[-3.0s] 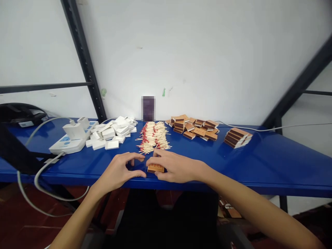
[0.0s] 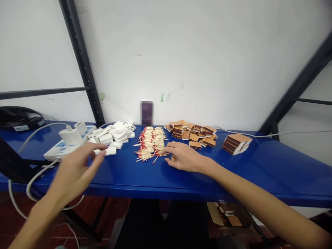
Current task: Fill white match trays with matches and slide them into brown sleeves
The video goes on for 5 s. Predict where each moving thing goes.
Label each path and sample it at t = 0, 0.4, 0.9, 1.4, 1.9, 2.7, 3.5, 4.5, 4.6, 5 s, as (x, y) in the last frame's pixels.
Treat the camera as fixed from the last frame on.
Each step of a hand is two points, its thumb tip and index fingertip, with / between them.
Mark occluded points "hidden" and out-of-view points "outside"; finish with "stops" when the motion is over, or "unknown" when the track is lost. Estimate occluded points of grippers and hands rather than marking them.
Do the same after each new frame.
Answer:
white match tray: (110, 151) (111, 152) (143, 175) stops
small bunch of red-tipped matches: hidden hidden hidden hidden hidden hidden (161, 161) (160, 161) (160, 160) (153, 166)
left hand: (104, 158)/(106, 152) (114, 155)/(113, 156) (148, 178)/(149, 178) (136, 179)/(135, 162) (135, 166)/(135, 163) (129, 172)/(135, 171) (137, 169)/(139, 169) (136, 169)/(138, 171) (137, 171)/(138, 171) (143, 180)/(140, 173)
right hand: (167, 159)/(164, 156) (170, 155)/(168, 153) (159, 162)/(158, 163) (160, 164)/(160, 165) (170, 162)/(170, 164) (168, 160)/(167, 161) (163, 158)/(166, 160) (163, 165)/(165, 165) (163, 164)/(164, 166) (157, 169)/(157, 169)

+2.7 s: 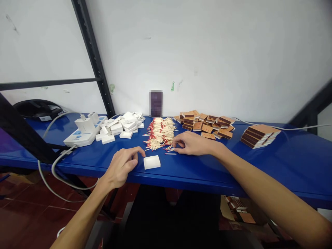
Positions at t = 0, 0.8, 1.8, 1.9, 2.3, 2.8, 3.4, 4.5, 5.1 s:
small bunch of red-tipped matches: hidden (170, 151) (169, 150) (169, 150) (162, 155) (157, 161) (155, 159) hidden hidden
left hand: (138, 159)/(144, 159) (146, 157)/(148, 157) (145, 157)/(147, 159) (145, 159)/(147, 159) (152, 168)/(149, 161) (152, 167)/(149, 161) (152, 165)/(154, 156) (152, 166)/(152, 160) (150, 166)/(152, 160)
right hand: (177, 150)/(176, 151) (172, 147)/(175, 151) (172, 155)/(174, 155) (173, 154)/(173, 156) (166, 158)/(166, 158) (154, 164)/(155, 165) (155, 157)/(156, 160) (169, 155)/(170, 158) (170, 158)/(171, 160)

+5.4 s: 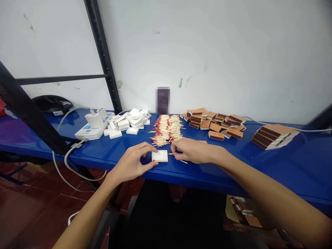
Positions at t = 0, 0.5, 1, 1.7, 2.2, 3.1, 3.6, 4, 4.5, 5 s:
red-tipped match: (171, 154) (162, 154) hidden hidden hidden hidden hidden hidden hidden hidden
small bunch of red-tipped matches: hidden hidden hidden hidden hidden hidden hidden hidden (178, 141) (174, 149)
right hand: (176, 156)/(177, 157) (168, 156)/(169, 156) (172, 142)/(173, 146) (183, 159)/(187, 163) (181, 158)/(185, 161) (184, 138)/(185, 140) (183, 140)/(179, 140) (181, 140)/(179, 140) (182, 142)/(183, 142) (177, 152)/(180, 154)

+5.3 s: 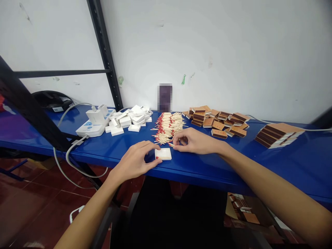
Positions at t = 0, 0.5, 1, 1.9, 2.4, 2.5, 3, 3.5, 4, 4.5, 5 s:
small bunch of red-tipped matches: (172, 145) (162, 152) (162, 154) hidden hidden hidden hidden hidden hidden hidden hidden
small bunch of red-tipped matches: hidden hidden hidden hidden (177, 138) (177, 138) (162, 152) hidden hidden hidden hidden
left hand: (161, 159)/(160, 152) (160, 159)/(161, 145) (161, 159)/(161, 147) (161, 159)/(160, 156) (161, 159)/(161, 156) (162, 159)/(160, 156) (160, 160)/(161, 141) (161, 159)/(161, 155) unknown
right hand: (174, 149)/(176, 150) (163, 154)/(164, 155) (163, 155)/(165, 156) (186, 137)/(184, 140) (181, 138)/(180, 140) (181, 139)/(181, 140) (165, 156)/(166, 157) (184, 136)/(182, 136) (183, 139)/(183, 140) (185, 148)/(186, 149) (183, 149)/(186, 149)

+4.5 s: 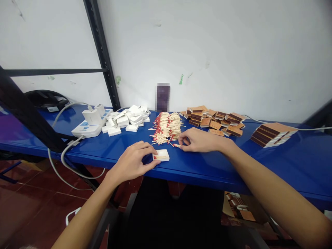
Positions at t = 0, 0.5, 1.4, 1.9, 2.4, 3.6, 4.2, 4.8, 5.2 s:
right hand: (183, 148)/(184, 149) (181, 148)/(183, 149) (181, 147)/(184, 150) (181, 150)/(183, 152) (180, 149)/(183, 151) (181, 145)/(182, 147) (181, 146)/(182, 148) (180, 147)/(181, 150) (179, 142)/(180, 147)

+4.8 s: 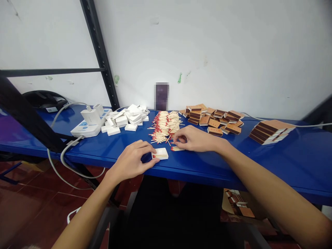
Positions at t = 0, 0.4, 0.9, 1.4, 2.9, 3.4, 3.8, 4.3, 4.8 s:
bunch of red-tipped matches: (177, 149) (177, 149) (177, 149) (177, 148) (175, 145) (158, 152) stops
left hand: (159, 159)/(157, 155) (158, 159)/(157, 156) (159, 159)/(157, 155) (159, 159)/(157, 156) (158, 159)/(158, 154) (158, 158)/(158, 141) (158, 158)/(157, 153) stops
right hand: (178, 146)/(180, 148) (178, 141)/(179, 145) (177, 139)/(174, 139) (176, 144)/(178, 146) (179, 149)/(178, 146) (163, 158)/(164, 153) (164, 154)/(161, 154) (165, 152)/(165, 154) (165, 149)/(164, 153)

